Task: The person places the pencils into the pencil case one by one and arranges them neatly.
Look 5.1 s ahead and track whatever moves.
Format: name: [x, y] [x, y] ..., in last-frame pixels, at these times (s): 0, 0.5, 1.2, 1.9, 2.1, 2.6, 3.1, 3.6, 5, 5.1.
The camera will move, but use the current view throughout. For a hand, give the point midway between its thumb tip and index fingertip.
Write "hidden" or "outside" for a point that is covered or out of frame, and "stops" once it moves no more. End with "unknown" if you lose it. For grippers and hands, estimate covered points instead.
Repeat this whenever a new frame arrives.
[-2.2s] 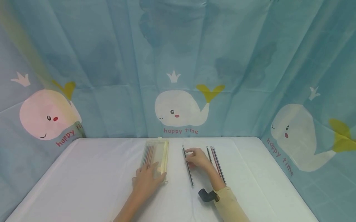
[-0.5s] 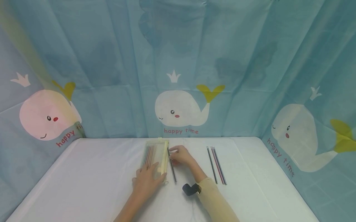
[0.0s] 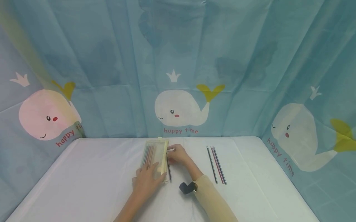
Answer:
right hand: [163, 154] [161, 152] [160, 153] [160, 153] [164, 153] [175, 150] [189, 149] [198, 149] [205, 153] [205, 154]

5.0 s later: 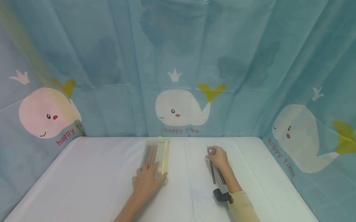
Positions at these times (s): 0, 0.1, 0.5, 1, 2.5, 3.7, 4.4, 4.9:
pair of dark pencils: [211, 165] [211, 165] [209, 165] [208, 166] [203, 163] [188, 163] [178, 165] [174, 164]
right hand: [206, 153] [205, 154] [203, 157] [202, 158] [199, 155] [182, 155] [172, 157] [167, 157]

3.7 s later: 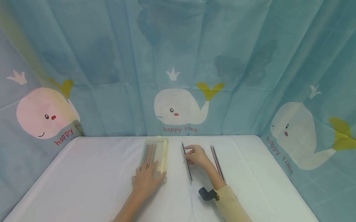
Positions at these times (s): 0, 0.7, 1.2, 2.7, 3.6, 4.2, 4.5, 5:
pair of dark pencils: [187, 162] [177, 164] [173, 163] hidden hidden hidden hidden hidden
right hand: [181, 154] [171, 156] [166, 156] [159, 152] [159, 153] [169, 152] [175, 151] [189, 149]

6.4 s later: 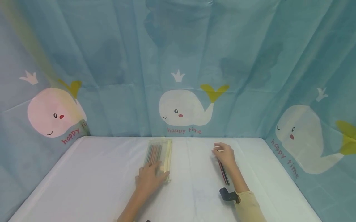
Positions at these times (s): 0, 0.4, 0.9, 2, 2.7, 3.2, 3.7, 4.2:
red pencils: [221, 166] [221, 166] [220, 166] [214, 168] [213, 168] [214, 167] [212, 166] [209, 166]
right hand: [211, 149] [214, 150] [213, 153] [208, 160] [207, 159] [207, 159] [206, 158] [205, 156]

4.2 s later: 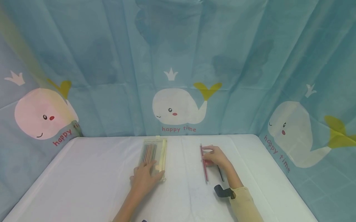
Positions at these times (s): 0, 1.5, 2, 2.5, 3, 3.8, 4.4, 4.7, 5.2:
red pencils: [204, 163] [192, 163] [188, 163] [183, 163] [178, 162] [171, 163] [167, 163] [165, 163] [164, 164]
right hand: [200, 154] [187, 154] [182, 154] [177, 153] [172, 153] [163, 153] [160, 153] [159, 152] [158, 150]

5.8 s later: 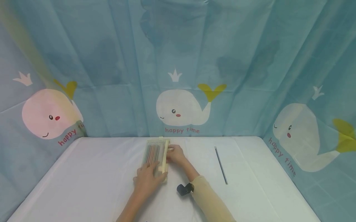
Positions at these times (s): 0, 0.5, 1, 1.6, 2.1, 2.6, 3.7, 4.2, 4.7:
right hand: [160, 152] [160, 153] [167, 152] [178, 151] [187, 151] [192, 151] [212, 147] [214, 153] [214, 158]

